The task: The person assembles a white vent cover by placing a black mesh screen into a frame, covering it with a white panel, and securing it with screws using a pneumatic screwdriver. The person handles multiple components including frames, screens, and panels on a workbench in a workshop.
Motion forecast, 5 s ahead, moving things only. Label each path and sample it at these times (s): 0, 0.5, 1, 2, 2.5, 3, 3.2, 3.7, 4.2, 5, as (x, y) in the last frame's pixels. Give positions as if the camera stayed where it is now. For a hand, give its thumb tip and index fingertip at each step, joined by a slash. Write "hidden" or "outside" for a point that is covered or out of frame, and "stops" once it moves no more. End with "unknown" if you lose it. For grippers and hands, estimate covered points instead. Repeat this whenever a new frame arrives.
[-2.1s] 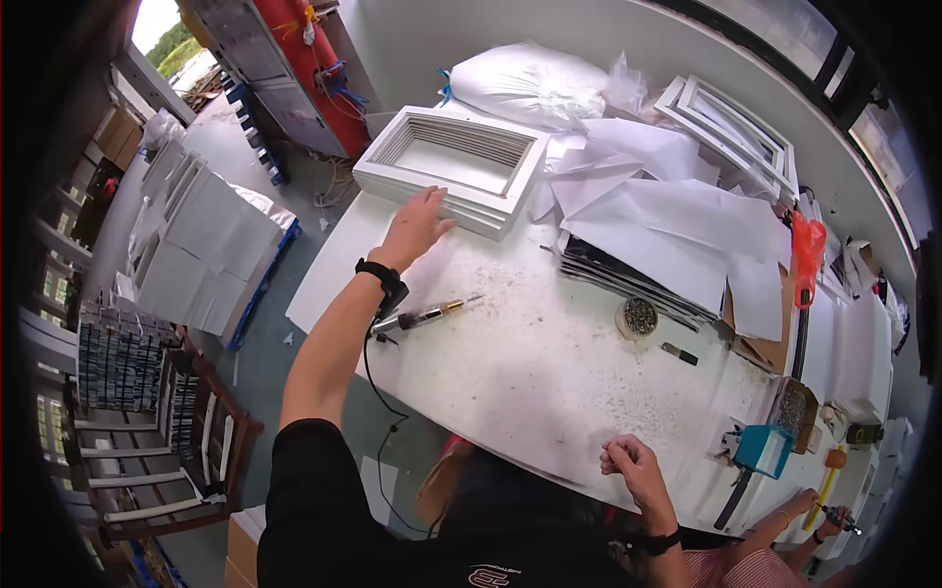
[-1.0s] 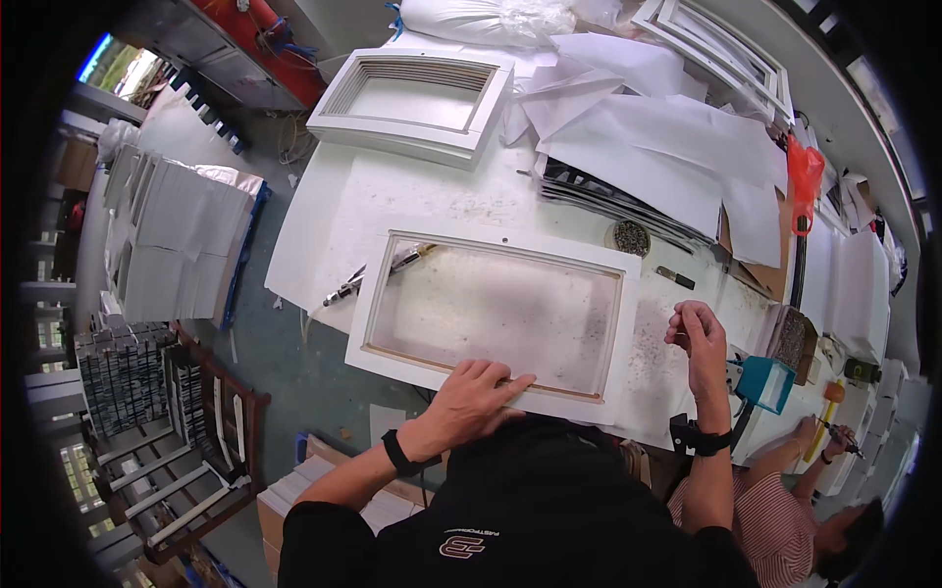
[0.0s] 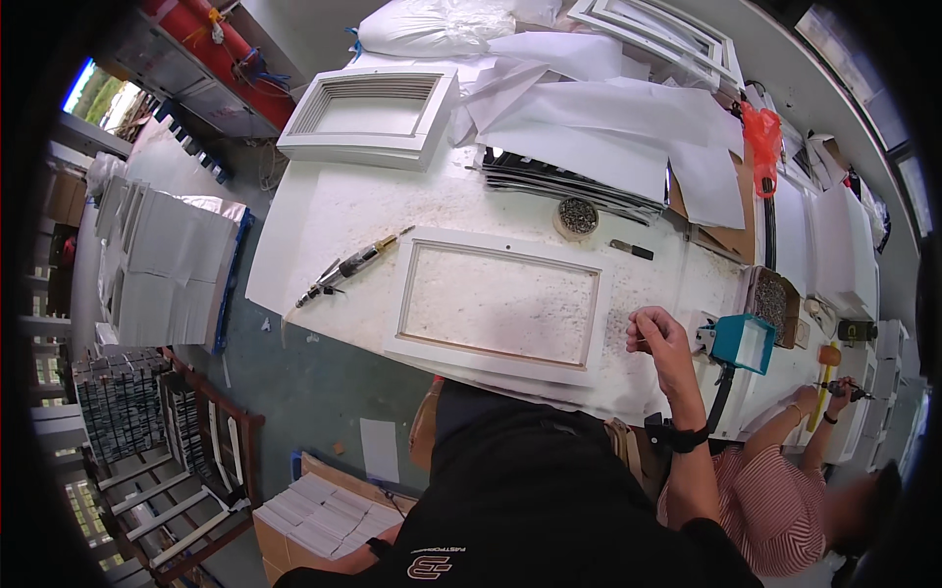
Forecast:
black-backed mirror panel: (537, 166) (537, 166) (537, 166) (537, 166) (537, 166) (537, 166) (537, 166) (537, 166) (537, 166) (635, 109)
white protective paper sheet: (581, 151) (581, 151) (581, 151) (579, 132) (582, 141) (582, 143) (578, 135) (581, 119) (602, 124) (602, 124)
right hand: (642, 315)/(632, 321) (634, 296)/(626, 303) (649, 187)/(661, 173) (620, 155)/(647, 139) (635, 120)/(657, 117) (640, 121)/(658, 122) (646, 127)/(657, 122) (627, 116)/(638, 105) (674, 201)/(668, 207) (731, 123)/(736, 147)

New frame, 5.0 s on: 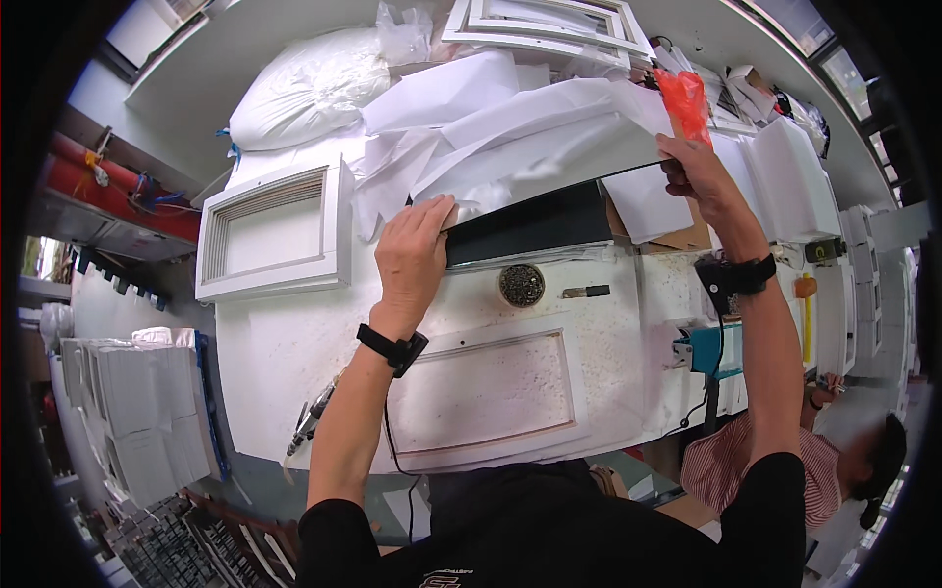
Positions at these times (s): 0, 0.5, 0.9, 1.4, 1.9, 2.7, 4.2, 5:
black-backed mirror panel: (552, 184) (519, 343) (504, 380) (492, 370) (491, 355) (515, 344) (490, 380) (488, 381)
left hand: (445, 221)/(452, 200) (417, 370)/(408, 355) (341, 390)/(325, 374) (368, 406)/(351, 388) (393, 407)/(367, 395) (506, 360)/(475, 335) (451, 392)/(422, 367) (661, 367)/(662, 323)
right hand: (659, 134)/(670, 159) (635, 319)/(621, 311) (580, 348)/(572, 351) (568, 346)/(561, 351) (565, 336)/(573, 351) (574, 321)/(597, 335) (564, 405)/(577, 394) (694, 375)/(699, 376)

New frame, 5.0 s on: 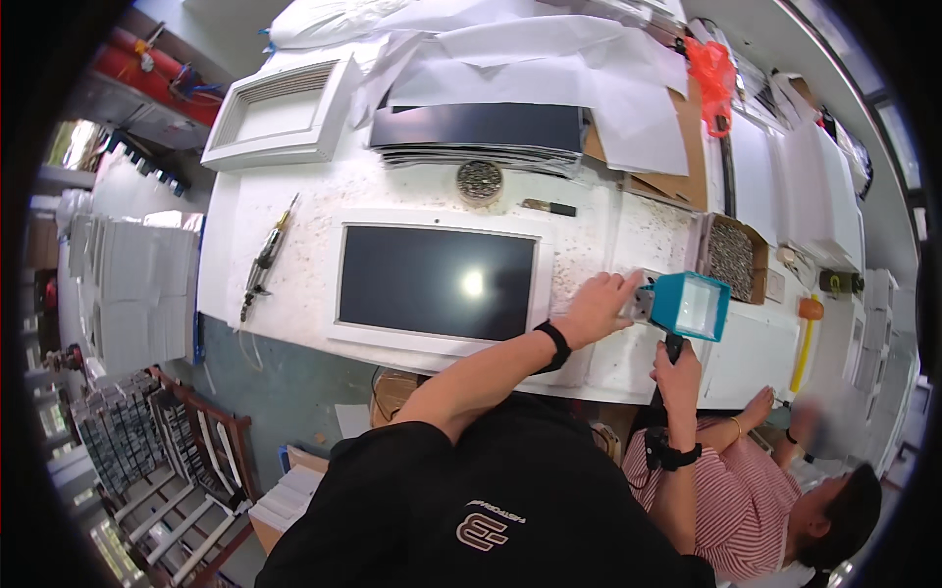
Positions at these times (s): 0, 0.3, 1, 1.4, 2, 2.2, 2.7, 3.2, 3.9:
teal glue roller: (684, 307) (699, 301) (628, 234) (599, 259) (568, 264) (547, 260) (385, 240) (410, 191) (572, 315)
left hand: (627, 324)/(637, 273) (634, 318)/(637, 271) (460, 316)/(458, 296) (342, 308)/(325, 290) (344, 302)/(327, 283) stops
right hand: (661, 343)/(668, 349) (680, 337)/(683, 341) (638, 274)/(646, 248) (610, 297)/(611, 285) (602, 292)/(609, 283) (581, 287)/(588, 278) (434, 257)/(435, 243) (442, 221)/(449, 212) (606, 338)/(614, 329)

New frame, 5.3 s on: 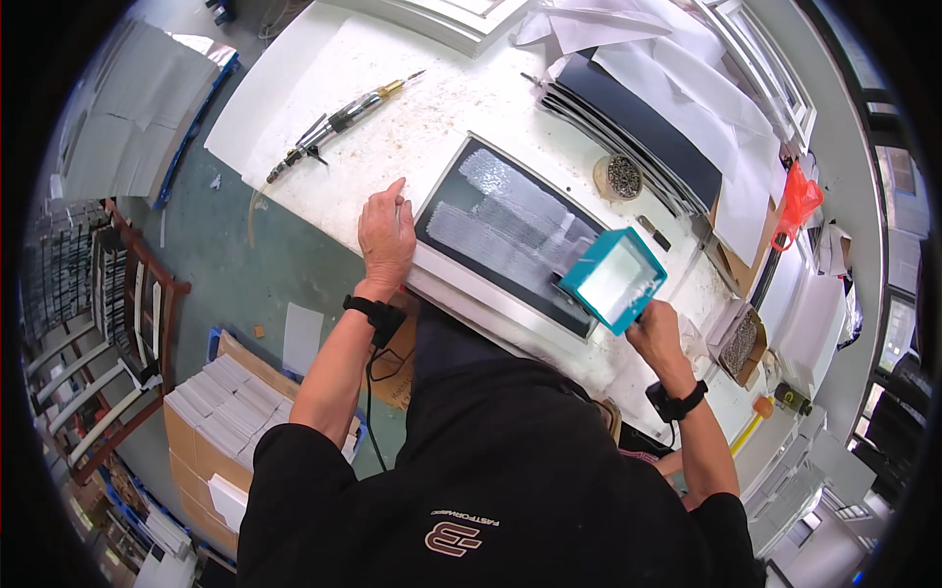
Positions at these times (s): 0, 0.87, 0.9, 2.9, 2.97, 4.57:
teal glue roller: (612, 281) (740, 379) (736, 379) (739, 366) stops
white backing panel with brown underside: (742, 265) (742, 265) (742, 265) (749, 241) (748, 241) (802, 114)
white paper sheet: (743, 198) (743, 198) (743, 198) (752, 203) (751, 202) (772, 139)
left hand: (408, 207)/(402, 182) (389, 199)/(390, 180) (389, 199)/(389, 180) (708, 216)/(707, 225) (711, 214)/(709, 223) (735, 68)/(731, 82)
right hand: (626, 318)/(634, 317) (708, 392)/(706, 397) (704, 391)/(703, 396) (761, 277)/(748, 282) (758, 277)/(745, 283) (799, 207)/(792, 193)

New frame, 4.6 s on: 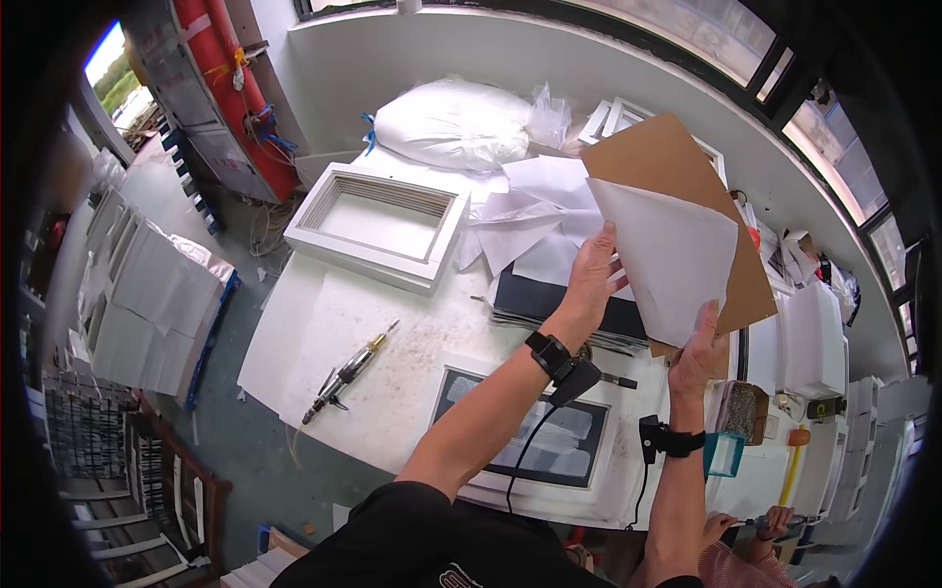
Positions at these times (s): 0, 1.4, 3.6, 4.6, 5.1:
white backing panel with brown underside: (680, 223) hidden (328, 525) (599, 398) (585, 412)
white paper sheet: (670, 257) hidden hidden hidden (580, 267)
left hand: (611, 227)/(619, 231) (319, 371)/(352, 332) (278, 509)/(292, 502) (385, 540)/(385, 535) (357, 572)/(369, 573)

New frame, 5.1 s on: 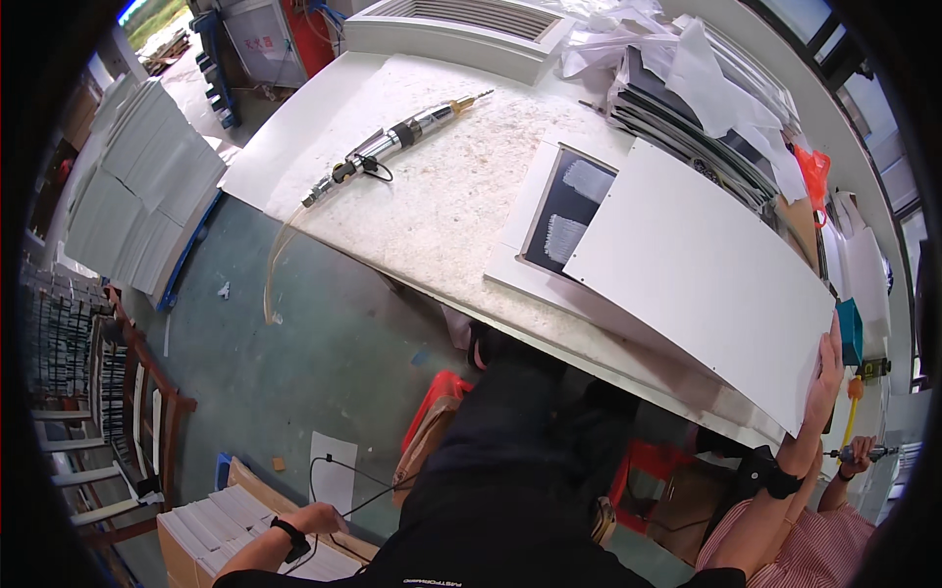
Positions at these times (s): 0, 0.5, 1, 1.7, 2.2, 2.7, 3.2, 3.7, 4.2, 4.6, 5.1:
white backing panel with brown underside: (706, 279) (681, 284) (662, 281) (656, 269) (652, 273) (656, 254) (654, 256) (655, 259) (651, 272) (657, 273) (664, 283)
left hand: (331, 525)/(347, 529) (291, 565)/(285, 565) (412, 283)/(430, 255) (488, 271)/(509, 246) (491, 289)/(514, 242) (494, 285)/(525, 256) (511, 269)/(563, 190) (502, 271)/(576, 200) (488, 274)/(564, 200) (488, 270)/(562, 199) (700, 301)/(724, 254)
right hand: (829, 337)/(831, 312) (814, 299)/(810, 277) (791, 302)/(789, 281) (784, 277)/(781, 257) (785, 276)/(783, 256) (782, 277)/(781, 257) (774, 281)/(773, 263) (760, 280)/(761, 261) (727, 287)/(737, 267) (721, 310)/(734, 288) (718, 320)/(735, 293)

